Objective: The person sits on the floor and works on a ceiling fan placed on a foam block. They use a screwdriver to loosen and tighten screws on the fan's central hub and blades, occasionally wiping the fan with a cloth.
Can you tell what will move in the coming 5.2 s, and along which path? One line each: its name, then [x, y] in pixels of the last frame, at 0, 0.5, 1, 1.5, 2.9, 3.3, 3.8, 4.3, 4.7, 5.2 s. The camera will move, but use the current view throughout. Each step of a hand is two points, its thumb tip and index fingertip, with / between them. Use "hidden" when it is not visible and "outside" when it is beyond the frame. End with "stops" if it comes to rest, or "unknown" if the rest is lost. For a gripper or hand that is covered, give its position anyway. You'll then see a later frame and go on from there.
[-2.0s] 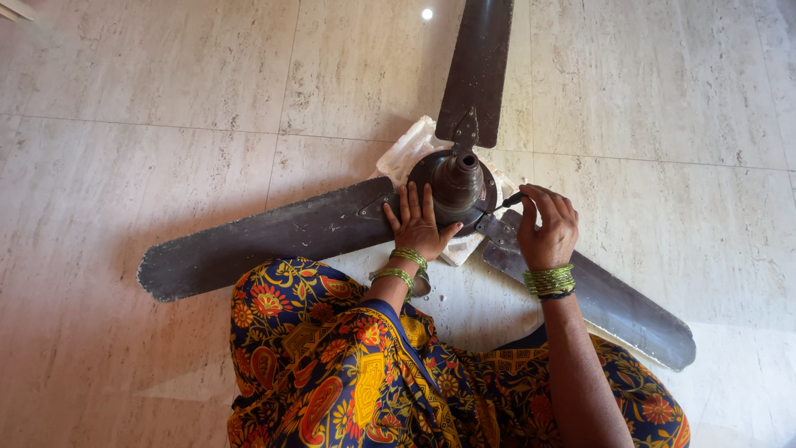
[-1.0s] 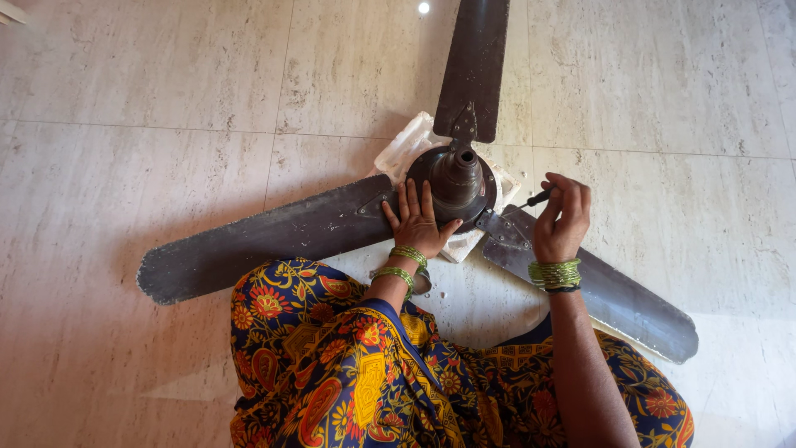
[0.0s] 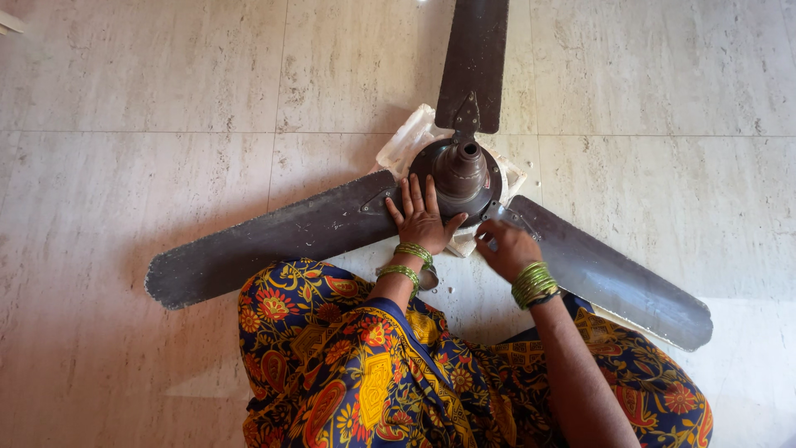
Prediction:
dark brown ceiling fan: [455, 180] [455, 180] [455, 180] [452, 185] [462, 195] [456, 194] stops
single dark fan blade: [602, 274] [602, 274] [603, 278] [641, 308] [645, 302] stops
white foam block: [423, 152] [423, 152] [423, 152] [423, 152] [458, 143] [446, 141] stops
black-handled screwdriver: hidden hidden hidden hidden [550, 251] [533, 221] [511, 226] [514, 224] [513, 226] [522, 223]
left hand: [465, 216]/[425, 176] [463, 217]/[424, 176] [461, 220]/[423, 178] [460, 220]/[421, 180] [441, 228]/[431, 182] [453, 244]/[434, 193] stops
right hand: [478, 241]/[480, 236] [446, 272]/[451, 265] [491, 232]/[502, 201] [541, 227]/[553, 204] [554, 222]/[555, 204] [539, 207]/[544, 196] [506, 225]/[515, 225] [514, 216]/[522, 221] [515, 215]/[523, 218] [532, 206]/[536, 210]

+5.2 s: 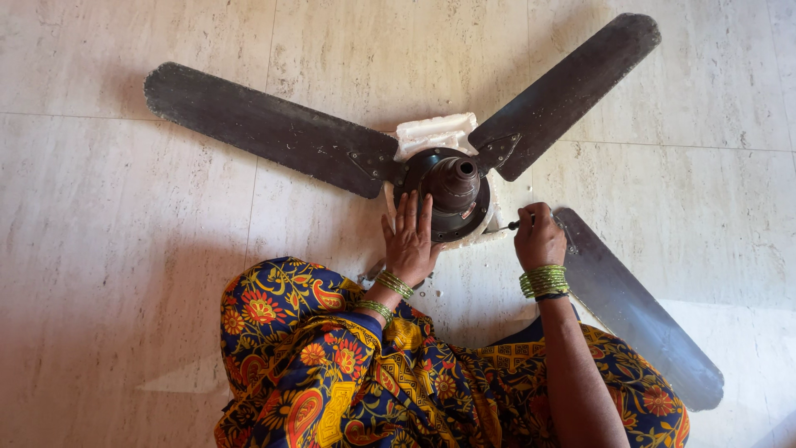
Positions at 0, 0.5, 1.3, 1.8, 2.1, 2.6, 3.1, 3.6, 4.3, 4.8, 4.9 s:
black-handled screwdriver: [514, 225] [505, 224] [508, 223] [520, 222] [532, 226] [530, 222] [524, 235] [522, 234] [510, 215] [499, 216] [502, 216]
left hand: [443, 246]/[426, 195] [443, 247]/[426, 195] [442, 247]/[425, 195] [443, 245]/[428, 194] [481, 253]/[478, 234] [486, 240]/[476, 234] [478, 233]/[474, 228] [486, 239]/[475, 231] [486, 242]/[479, 236] [476, 233]/[474, 240] [476, 234]/[473, 242]
right hand: [524, 208]/[528, 213] [511, 211]/[517, 215] [511, 211]/[517, 214] [536, 204]/[540, 208] [549, 205]/[552, 208] [550, 202]/[551, 205] [535, 210]/[542, 212] [533, 211]/[540, 214] [519, 201]/[525, 202] [498, 207]/[507, 207] [504, 203]/[511, 204]

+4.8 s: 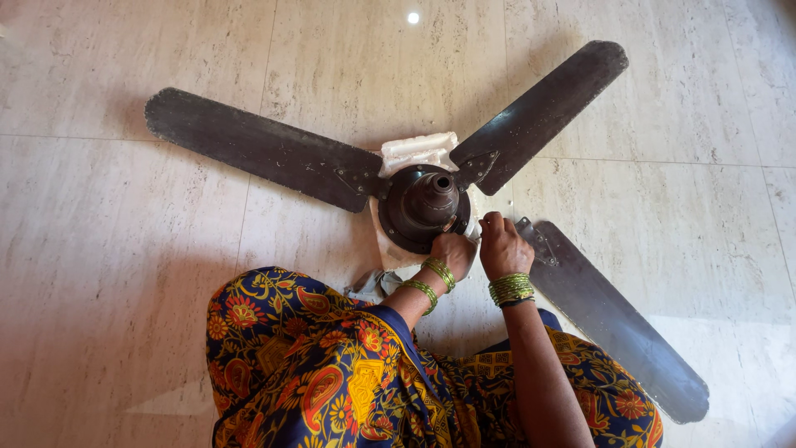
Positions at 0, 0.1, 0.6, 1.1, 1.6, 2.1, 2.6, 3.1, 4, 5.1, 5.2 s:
white foam block: [420, 157] [420, 157] [420, 157] [420, 157] [420, 157] [420, 157] [420, 157] [423, 153] [440, 155] stops
black-handled screwdriver: [484, 233] [487, 233] [487, 233] [488, 233] [517, 227] [435, 274] [400, 245] [388, 225] [454, 264] [483, 249] [497, 250]
left hand: [465, 250]/[463, 257] [464, 251]/[462, 259] [464, 251]/[462, 254] [466, 254]/[460, 253] [460, 249]/[463, 248] [430, 287]/[431, 286] [396, 261]/[401, 262] [385, 238]/[392, 239] [443, 277]/[445, 272] [424, 245]/[454, 278] [423, 244]/[453, 278]
right hand: [483, 223]/[491, 223] [489, 220]/[496, 221] [492, 218]/[502, 223] [495, 217]/[504, 223] [532, 211]/[538, 222] [445, 257]/[448, 252] [454, 265]/[464, 240] [453, 257]/[462, 249] [450, 276]/[453, 263] [482, 242]/[497, 243] [495, 241]/[508, 241]

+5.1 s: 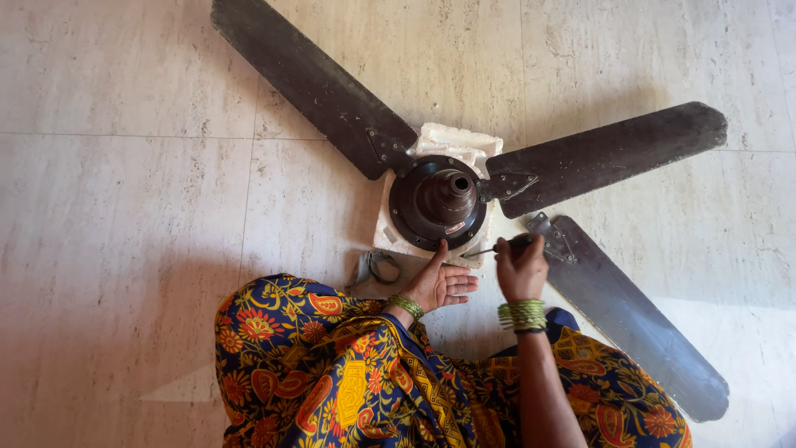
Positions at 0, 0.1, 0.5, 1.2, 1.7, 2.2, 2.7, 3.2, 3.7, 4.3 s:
white foam block: [456, 148] [456, 148] [456, 148] [456, 148] [456, 148] [456, 148] [454, 151] [483, 178] stops
black-handled screwdriver: [502, 246] [518, 249] [495, 246] [521, 250] [521, 246] [524, 248] [524, 296] [494, 287] [463, 279] [536, 215]
left hand: [440, 242]/[470, 274] [438, 242]/[469, 273] [439, 242]/[470, 274] [450, 261]/[459, 277] [430, 278]/[438, 267] [425, 269]/[430, 262] [400, 245]/[373, 226] [393, 228]/[371, 214] [404, 232]/[376, 206] [368, 254]/[364, 227]
right hand: [502, 240]/[517, 240] [516, 239]/[530, 238] [487, 242]/[505, 242] [523, 243]/[539, 243] [520, 240]/[537, 239] [516, 246]/[518, 240] [464, 263]/[470, 253] [446, 287]/[452, 276] [456, 279]/[459, 269] [535, 215]/[548, 205]

